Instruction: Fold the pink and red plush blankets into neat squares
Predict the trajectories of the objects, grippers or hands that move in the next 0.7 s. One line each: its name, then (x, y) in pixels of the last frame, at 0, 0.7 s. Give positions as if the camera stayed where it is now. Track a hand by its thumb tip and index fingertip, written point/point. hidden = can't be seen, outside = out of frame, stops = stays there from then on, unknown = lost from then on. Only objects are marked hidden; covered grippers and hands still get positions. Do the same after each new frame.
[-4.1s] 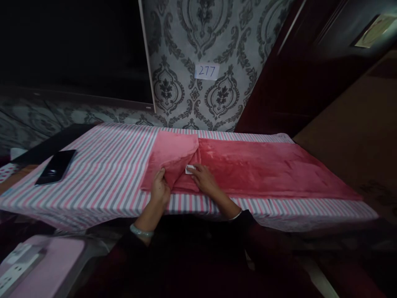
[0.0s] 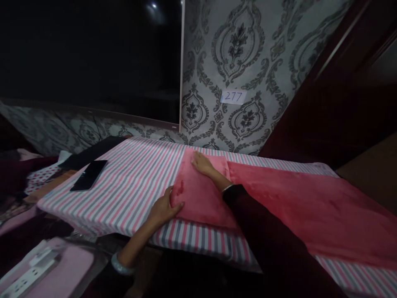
left hand: (182, 202)/(173, 187) (178, 207)/(179, 198)
right hand: (192, 161)/(193, 153) (184, 163)/(186, 157)

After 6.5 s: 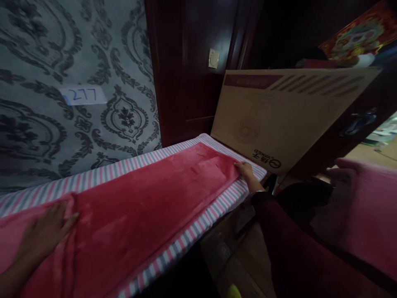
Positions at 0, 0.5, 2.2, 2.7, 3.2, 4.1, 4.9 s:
pink-red plush blanket: (114, 225) (108, 233) (102, 244) stops

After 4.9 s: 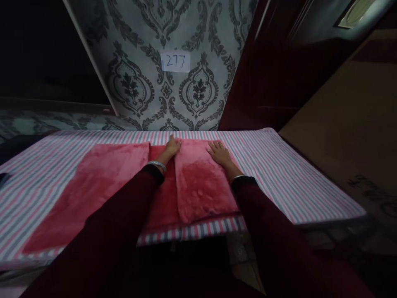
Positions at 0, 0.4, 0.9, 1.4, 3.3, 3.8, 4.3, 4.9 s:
left hand: (181, 144)/(174, 135) (188, 165)/(182, 145) (187, 169)/(177, 152) (182, 194)/(179, 168) (178, 156)/(176, 147) (180, 166)/(176, 150) unknown
right hand: (208, 148)/(208, 143) (225, 166)/(228, 158) (232, 175)/(235, 165) (234, 180)/(237, 168) (210, 154)/(211, 147) (203, 170)/(203, 159) (181, 201)/(180, 183) (168, 210)/(167, 192)

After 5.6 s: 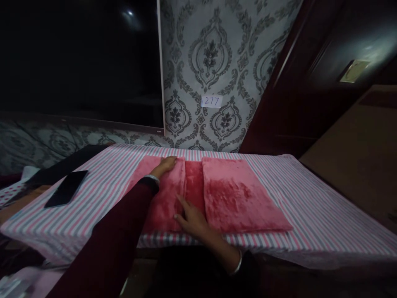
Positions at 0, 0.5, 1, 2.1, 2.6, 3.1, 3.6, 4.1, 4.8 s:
left hand: (177, 161)/(178, 159) (180, 158)/(181, 160) (186, 159)/(186, 154) (209, 161)/(206, 155) (207, 160)/(206, 158) unknown
right hand: (175, 218)/(175, 195) (178, 217)/(171, 201) (184, 212)/(181, 202) (219, 232)/(205, 211) (222, 228)/(209, 208) (214, 229)/(205, 212) (208, 216)/(207, 196) (227, 165)/(227, 157) (238, 168)/(237, 164)

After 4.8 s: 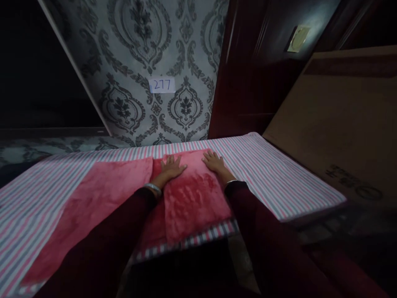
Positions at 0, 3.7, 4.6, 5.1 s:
pink-red plush blanket: (155, 199) (129, 196) (168, 198) (163, 199)
left hand: (186, 167)/(180, 159) (70, 182)/(84, 179) (116, 192)/(120, 194) (114, 192)/(122, 169)
right hand: (203, 159)/(204, 154) (164, 167)/(163, 159) (209, 194)/(205, 194) (198, 187)/(202, 173)

